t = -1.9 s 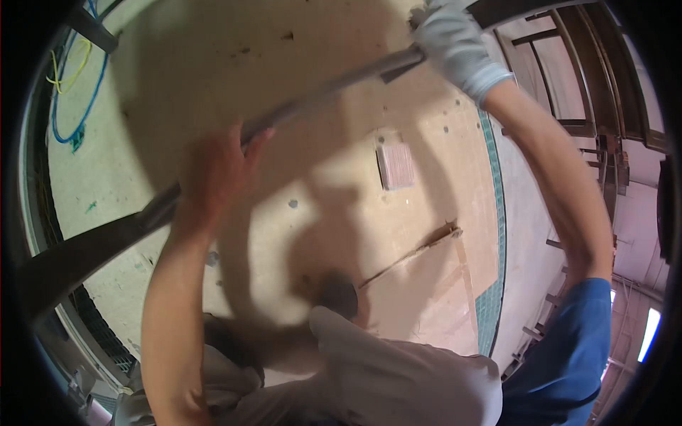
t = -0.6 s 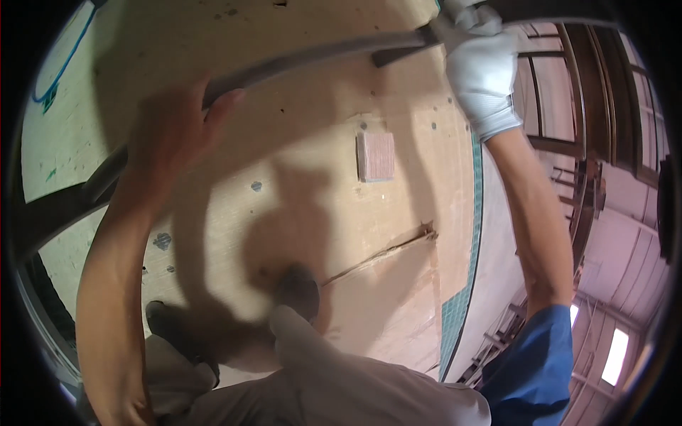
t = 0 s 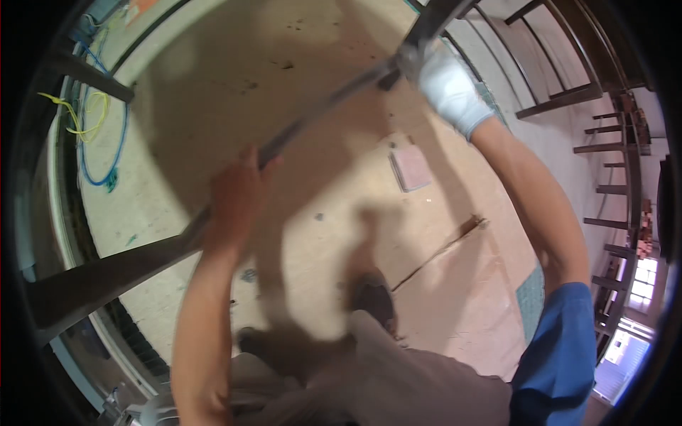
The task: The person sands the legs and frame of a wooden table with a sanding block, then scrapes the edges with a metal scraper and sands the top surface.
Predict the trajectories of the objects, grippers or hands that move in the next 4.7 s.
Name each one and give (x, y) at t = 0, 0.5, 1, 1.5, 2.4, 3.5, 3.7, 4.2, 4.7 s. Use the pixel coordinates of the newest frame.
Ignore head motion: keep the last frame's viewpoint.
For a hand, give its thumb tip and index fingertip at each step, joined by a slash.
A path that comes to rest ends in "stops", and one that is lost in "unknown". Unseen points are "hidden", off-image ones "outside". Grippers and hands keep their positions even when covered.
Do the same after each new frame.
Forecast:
wooden sanding block wrapped in gray sandpaper: (409, 59) (423, 161) (411, 162) (409, 169) hidden hidden hidden hidden hidden
left hand: (276, 162)/(248, 162) (223, 219)/(199, 207) (317, 128)/(304, 99) (293, 149)/(273, 142) unknown
right hand: (426, 69)/(418, 62) (409, 172)/(439, 144) (389, 180)/(432, 145) (400, 193)/(429, 160) unknown

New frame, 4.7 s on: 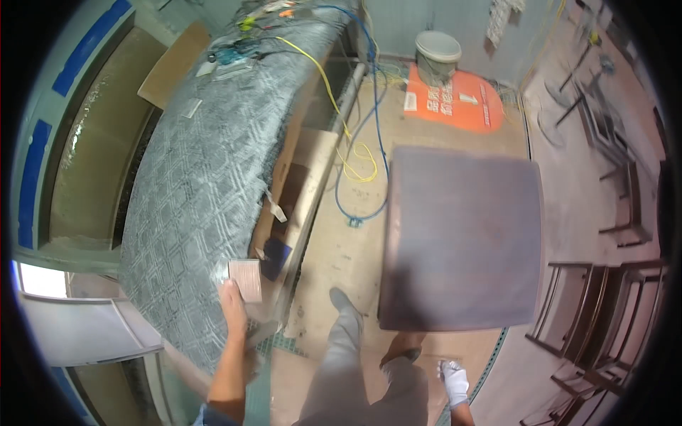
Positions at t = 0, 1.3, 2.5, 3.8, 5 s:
wooden sanding block wrapped in gray sandpaper: (222, 273) (218, 248) (173, 194) (443, 366) (471, 349)
pink square sanding pad: (246, 280) (235, 251) (189, 209) hidden hidden
thin metal scraper: hidden (260, 97) (375, 305) (396, 402) (418, 397)
left hand: (229, 281)/(237, 288) (219, 257)/(216, 261) (182, 198)/(172, 195) (441, 380)/(442, 378) (470, 362)/(471, 360)
right hand: (441, 363)/(435, 366) (301, 29)/(304, 30) (364, 288)/(368, 287) (453, 389)/(451, 381) (476, 373)/(485, 363)

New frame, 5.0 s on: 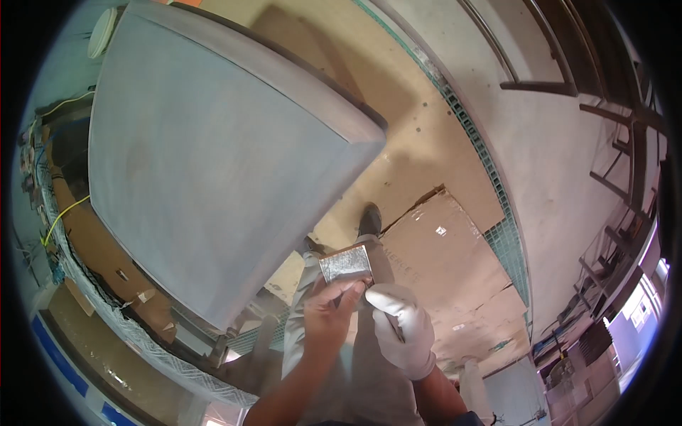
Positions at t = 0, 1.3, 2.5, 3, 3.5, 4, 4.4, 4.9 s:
wooden sanding block wrapped in gray sandpaper: (346, 266) (346, 292) (281, 282) (288, 290) (296, 299) stops
thin metal scraper: (392, 318) (424, 280) (422, 279) (407, 263) (350, 234) stops
left hand: (361, 290)/(365, 280) (362, 309)/(350, 309) (327, 278)/(295, 225) (310, 294)/(280, 248) (289, 286)/(297, 255) (291, 284)/(303, 254) stops
right hand: (375, 315)/(375, 292) (417, 287)/(419, 258) (389, 300)/(385, 276) (371, 293)/(370, 269) (321, 263)/(322, 260) (316, 264)/(311, 241) (316, 271)/(310, 245) (322, 258)/(310, 236)

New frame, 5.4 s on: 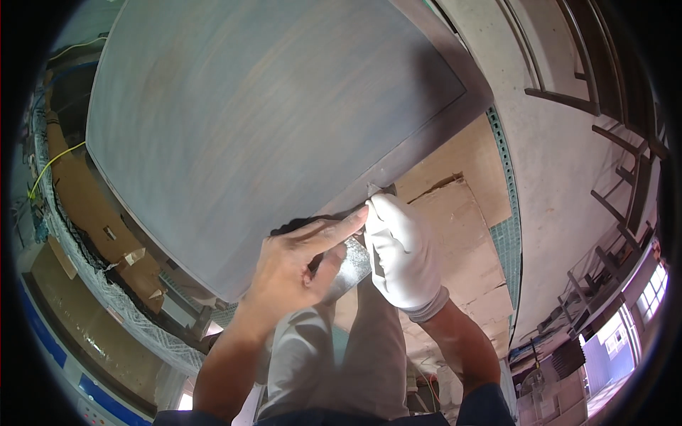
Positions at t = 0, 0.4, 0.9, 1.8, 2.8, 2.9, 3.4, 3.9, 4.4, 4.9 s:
wooden sanding block wrapped in gray sandpaper: (347, 268) (347, 265) (358, 313) (359, 176) (434, 140) (319, 205) (400, 138) (354, 195) (408, 47) (196, 210)
thin metal scraper: (372, 208) (372, 222) (321, 299) (301, 258) (328, 240) (323, 244) (299, 259) (291, 335) (293, 346) (300, 343)
left hand: (333, 247)/(364, 210) (331, 254)/(349, 218) (334, 304)/(333, 299) (287, 268)/(293, 263) (311, 260)/(313, 254) (303, 263)/(304, 258) (310, 286)/(316, 275) (286, 339)/(284, 339) (291, 352)/(293, 353) (311, 357)/(311, 360)
right hand: (373, 231)/(371, 211) (369, 246)/(371, 220) (363, 321)/(356, 285) (341, 201)/(347, 185) (367, 178)/(378, 158) (338, 193)/(349, 164) (373, 175)/(380, 144) (325, 207)/(338, 189) (396, 46)/(432, 8) (202, 238)/(198, 179)

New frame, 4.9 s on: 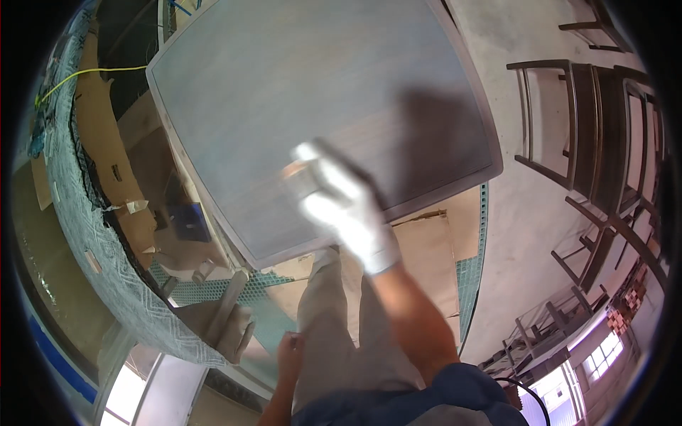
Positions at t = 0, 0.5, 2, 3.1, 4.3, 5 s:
wooden sanding block wrapped in gray sandpaper: (304, 177) (262, 263) (271, 119) (366, 89) hidden hidden
thin metal scraper: (292, 323) (312, 318) (229, 246) (229, 245) hidden (209, 224)
left hand: (301, 337)/(300, 340) (308, 324)/(311, 329) (228, 251)/(237, 256) (229, 246)/(237, 250) (232, 231)/(239, 232) (216, 235)/(221, 232)
right hand: (305, 201)/(311, 154) (269, 279)/(253, 240) (273, 117)/(277, 114) (334, 104)/(341, 105) (276, 163)/(281, 143) (398, 180)/(396, 162)

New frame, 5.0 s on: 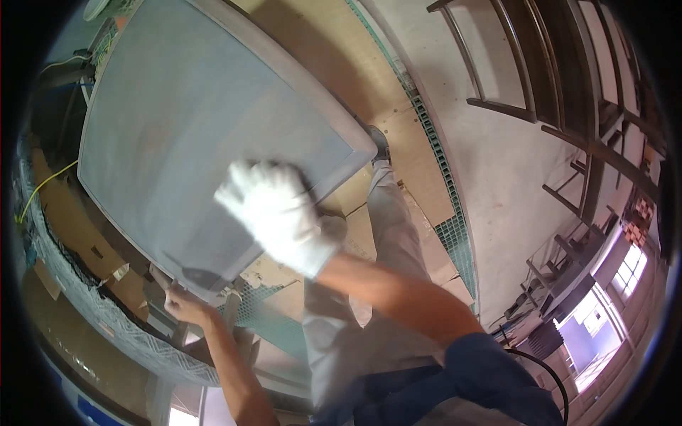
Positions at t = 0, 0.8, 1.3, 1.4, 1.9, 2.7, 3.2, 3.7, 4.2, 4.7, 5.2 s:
wooden sanding block wrapped in gray sandpaper: hidden (353, 110) (380, 153) (368, 135) (355, 119) (386, 144) (361, 145) (344, 113) (325, 116) (271, 55) (258, 42)
thin metal scraper: (162, 281) (199, 179) (205, 179) (206, 173) (213, 173) (202, 175) (211, 173) (218, 173) (228, 180) (172, 144) (147, 116)
left hand: (168, 288)/(174, 284) (212, 189)/(199, 194) (218, 188)/(208, 193) (220, 183)/(209, 187) (225, 185)/(222, 190) (213, 184)/(205, 188) (222, 185)/(216, 187) (228, 188)/(220, 187) (236, 194)/(234, 195) (174, 158)/(176, 163) (152, 125)/(144, 127)
right hand: (246, 214)/(239, 198) (357, 139)/(341, 104) (365, 164)/(355, 129) (364, 159)/(356, 127) (351, 135)/(341, 107) (382, 150)/(373, 146) (358, 143)/(364, 138) (336, 124)/(343, 115) (313, 107)/(324, 99) (270, 71)/(276, 38) (247, 56)/(258, 38)

